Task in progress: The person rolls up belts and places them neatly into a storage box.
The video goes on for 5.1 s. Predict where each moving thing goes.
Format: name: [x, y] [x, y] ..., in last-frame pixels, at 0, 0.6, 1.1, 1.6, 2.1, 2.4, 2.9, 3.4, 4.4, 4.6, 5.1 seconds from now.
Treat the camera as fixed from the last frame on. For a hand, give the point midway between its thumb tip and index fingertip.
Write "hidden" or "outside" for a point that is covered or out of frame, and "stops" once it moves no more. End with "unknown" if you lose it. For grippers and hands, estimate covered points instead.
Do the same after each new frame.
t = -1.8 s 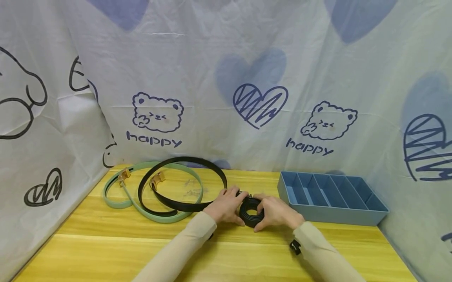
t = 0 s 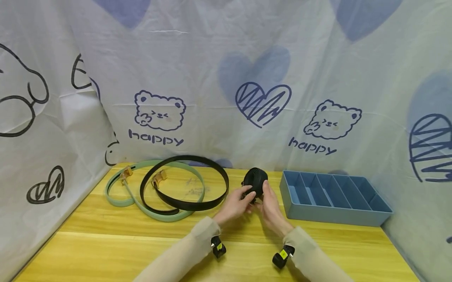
wide black belt: [255, 183] [260, 180] [276, 173] [305, 169] [329, 173] [346, 177] [364, 180] [359, 184] [354, 183] stops
blue divided storage box: [335, 198] [335, 198] [335, 198] [335, 198] [335, 198] [333, 198] [328, 197] stops
left hand: [251, 186] [257, 182] [270, 182] [288, 196] [293, 202] [291, 204] [286, 204] [285, 205] [286, 204] [287, 204] [282, 202]
right hand: [258, 177] [262, 177] [276, 172] [303, 168] [325, 172] [341, 177] [358, 179] [353, 184] [349, 182] [350, 180] [345, 178]

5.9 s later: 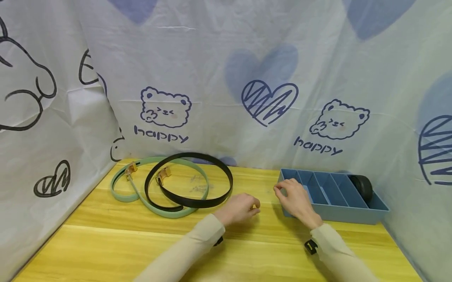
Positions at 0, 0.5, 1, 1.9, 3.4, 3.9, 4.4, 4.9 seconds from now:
black belt with gold buckle: [189, 181] [189, 181] [189, 181] [189, 179] [196, 178] [201, 175] [221, 179] [228, 181]
left hand: [257, 208] [225, 202] [184, 198] [163, 190] [175, 186] [182, 183] [213, 185] [224, 189]
right hand: [270, 187] [241, 195] [216, 198] [215, 199] [215, 193] [218, 191] [224, 188] [242, 189]

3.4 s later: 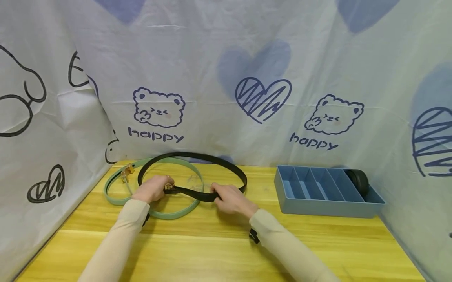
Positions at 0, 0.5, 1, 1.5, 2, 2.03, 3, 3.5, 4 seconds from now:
black belt with gold buckle: [192, 178] [197, 175] [217, 178] [224, 180] [225, 182] [226, 182] [229, 181] [231, 184] [232, 186]
mint green belt with gold buckle: [154, 188] [154, 188] [154, 188] [154, 188] [154, 188] [154, 188] [146, 187] [141, 183] [139, 180]
left hand: [171, 186] [178, 183] [209, 184] [220, 188] [226, 203] [226, 204] [183, 178] [167, 185] [166, 183]
right hand: [212, 192] [215, 190] [221, 186] [239, 187] [235, 191] [234, 192] [243, 206] [247, 207] [252, 208]

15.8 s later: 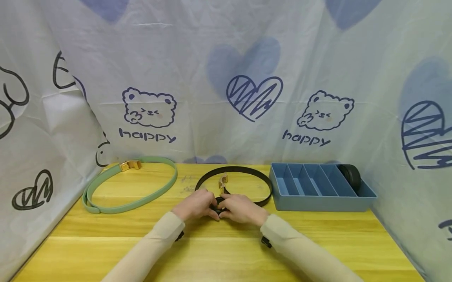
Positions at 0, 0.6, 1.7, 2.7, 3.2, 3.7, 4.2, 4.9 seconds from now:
left hand: [218, 213] [217, 211] [214, 210] [213, 207] [213, 210] [211, 208] stops

